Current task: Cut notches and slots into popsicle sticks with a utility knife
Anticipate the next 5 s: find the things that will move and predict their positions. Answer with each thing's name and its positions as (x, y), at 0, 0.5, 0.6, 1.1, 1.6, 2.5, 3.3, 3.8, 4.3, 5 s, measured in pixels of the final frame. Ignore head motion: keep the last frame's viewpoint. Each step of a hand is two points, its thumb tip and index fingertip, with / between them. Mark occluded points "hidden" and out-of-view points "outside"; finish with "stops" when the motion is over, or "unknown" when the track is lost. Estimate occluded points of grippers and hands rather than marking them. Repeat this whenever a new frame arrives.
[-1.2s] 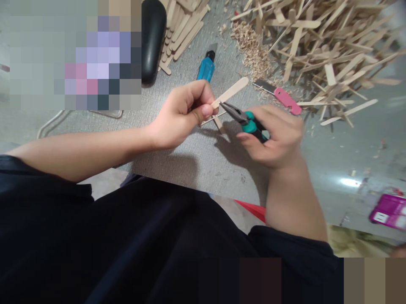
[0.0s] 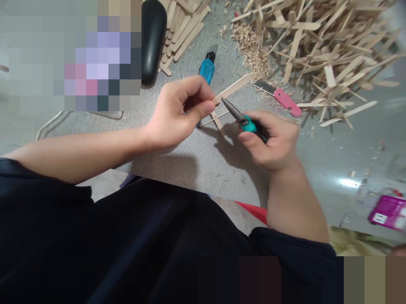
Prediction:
notched wooden popsicle stick: (224, 95) (220, 85) (220, 83) (226, 89) (226, 90) (224, 90) (220, 76) (215, 73) (227, 85) (225, 87)
teal-handled needle-nose pliers: (244, 122) (255, 113) (256, 114) (247, 117) (246, 119) (248, 117) (250, 113) (251, 111) (248, 114) (244, 117)
left hand: (228, 102)/(201, 108) (231, 95)/(203, 110) (229, 92)/(202, 106) (234, 100)/(209, 105) (233, 98)/(209, 104) (229, 102)/(203, 107) (222, 81)/(208, 95) (218, 80)/(203, 93) (234, 94)/(211, 100) (231, 96)/(210, 102)
right hand: (233, 136)/(232, 125) (231, 136)/(247, 111) (234, 135)/(245, 113) (234, 131)/(238, 121) (233, 132)/(236, 121) (229, 135)/(238, 123) (233, 130)/(247, 107) (229, 132)/(248, 107) (231, 131)/(239, 118) (231, 130)/(232, 119)

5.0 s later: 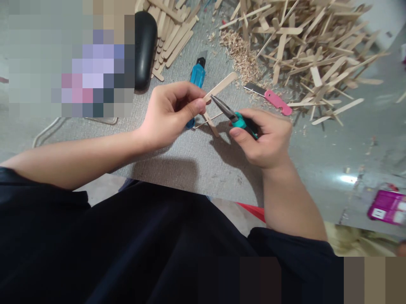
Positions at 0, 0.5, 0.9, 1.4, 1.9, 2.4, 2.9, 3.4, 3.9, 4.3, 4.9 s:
notched wooden popsicle stick: (214, 91) (213, 91) (211, 93) (212, 95) (213, 98) (215, 101) (218, 114) (221, 114) (214, 94) (210, 88) (209, 88)
teal-handled needle-nose pliers: (235, 118) (234, 119) (235, 120) (238, 117) (235, 128) (244, 119) (245, 128) (246, 128) (238, 116) stops
left hand: (219, 99)/(202, 105) (218, 99)/(200, 102) (221, 102)/(197, 109) (214, 104)/(196, 112) (219, 104)/(193, 113) (223, 108)/(196, 114) (230, 129)/(199, 133) (229, 135)/(200, 137) (231, 109)/(201, 111) (222, 94)/(200, 105) (219, 94)/(199, 105)
right hand: (223, 131)/(225, 121) (222, 132)/(224, 122) (222, 133)/(224, 124) (220, 137)/(233, 123) (228, 139)/(222, 140) (228, 137)/(241, 122) (229, 143)/(236, 122) (226, 142)/(239, 114) (224, 132)/(233, 115) (224, 130)/(231, 115) (227, 128)/(232, 115)

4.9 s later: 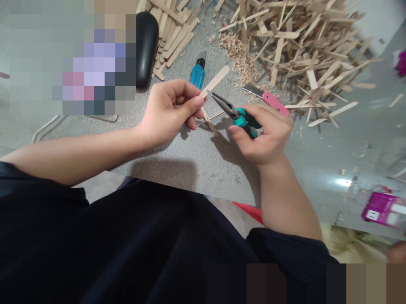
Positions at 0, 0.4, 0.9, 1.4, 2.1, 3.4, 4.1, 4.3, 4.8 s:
notched wooden popsicle stick: (209, 88) (213, 92) (212, 93) (213, 93) (212, 99) (215, 104) (216, 100) (212, 94) (203, 87)
teal-handled needle-nose pliers: (236, 115) (234, 118) (232, 119) (232, 120) (234, 122) (235, 129) (240, 118) (237, 117) (245, 108)
left hand: (219, 93)/(199, 104) (220, 101)/(201, 108) (216, 104)/(202, 109) (216, 106)/(206, 106) (221, 108)/(199, 114) (229, 117)/(200, 115) (220, 113)/(203, 119) (216, 105)/(203, 113) (211, 98)/(201, 109)
right hand: (226, 127)/(231, 115) (223, 130)/(226, 121) (223, 130)/(223, 122) (222, 131)/(220, 122) (218, 140)/(224, 126) (232, 141)/(223, 140) (227, 134)/(234, 115) (220, 133)/(228, 115) (223, 126)/(237, 107)

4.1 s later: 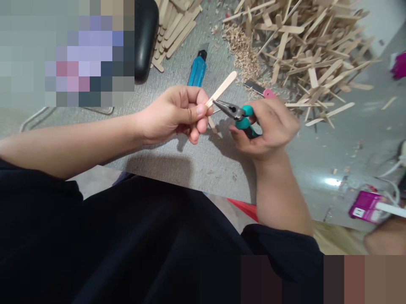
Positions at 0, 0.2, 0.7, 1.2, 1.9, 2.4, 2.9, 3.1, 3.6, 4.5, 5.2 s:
notched wooden popsicle stick: (217, 94) (213, 88) (203, 80) (215, 86) (216, 100) (217, 103) (218, 102) (217, 103) (220, 103) (214, 87) (220, 98)
teal-handled needle-nose pliers: (240, 114) (236, 113) (245, 104) (238, 111) (237, 122) (238, 124) (236, 125) (236, 125) (238, 127) (238, 111) (234, 121)
left hand: (221, 108)/(203, 114) (216, 99)/(203, 108) (212, 92)/(201, 103) (219, 85)/(200, 100) (217, 95)/(205, 110) (222, 102)/(205, 112) (224, 105)/(205, 113) (220, 103)/(206, 113) (234, 104)/(205, 116) (229, 87)/(204, 108) (225, 89)/(203, 108)
right hand: (226, 130)/(234, 111) (219, 130)/(228, 111) (222, 123)/(237, 103) (225, 124)/(227, 114) (230, 134)/(227, 124) (230, 135)/(229, 127) (231, 133)/(224, 131) (232, 133)/(225, 133) (234, 135)/(224, 136) (223, 126)/(227, 119) (232, 134)/(220, 126)

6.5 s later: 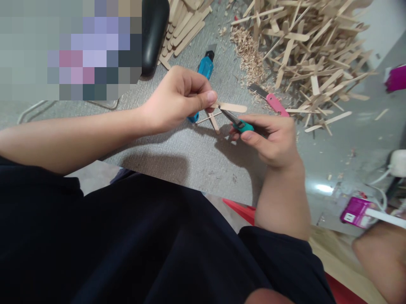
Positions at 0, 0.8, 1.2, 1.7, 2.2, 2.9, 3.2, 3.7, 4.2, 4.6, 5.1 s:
notched wooden popsicle stick: (223, 106) (222, 111) (223, 113) (222, 112) (221, 79) (223, 84) stops
teal-handled needle-nose pliers: (240, 125) (240, 128) (239, 130) (239, 131) (243, 114) (239, 115) (238, 117) (240, 117) stops
left hand: (250, 93)/(209, 114) (219, 104)/(208, 116) (216, 109)/(206, 121) (229, 107)/(201, 118) (212, 89)/(202, 99) (216, 90)/(205, 101) (224, 86)/(205, 100) (218, 95)/(208, 103) (219, 97)/(206, 104) (234, 96)/(206, 104) (233, 99)/(207, 103)
right hand: (235, 136)/(229, 126) (234, 140)/(229, 130) (233, 141)/(228, 130) (235, 142)/(224, 136) (225, 129)/(235, 117) (227, 128)/(230, 117) (224, 131)/(229, 118) (229, 129)/(228, 120) (229, 129)/(228, 119) (230, 129)/(228, 119) (232, 127)/(228, 119)

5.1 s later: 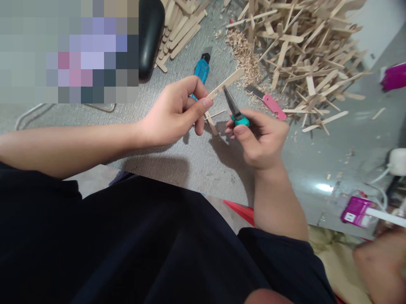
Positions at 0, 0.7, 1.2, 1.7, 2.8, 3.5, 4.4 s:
notched wooden popsicle stick: (220, 88) (221, 106) (221, 115) (217, 120) (224, 115) (218, 121) (222, 93)
teal-handled needle-nose pliers: (237, 117) (236, 127) (238, 131) (234, 134) (238, 132) (244, 131) (238, 116)
left hand: (228, 101)/(203, 105) (220, 100)/(206, 114) (212, 111)/(205, 117) (203, 112)/(199, 119) (225, 111)/(202, 118) (213, 112)/(201, 116) (234, 97)/(206, 121)
right hand: (229, 128)/(225, 120) (230, 138)/(223, 127) (233, 143)/(226, 130) (229, 143)/(222, 137) (231, 147)/(221, 137) (230, 151)/(239, 136) (223, 132)/(234, 116)

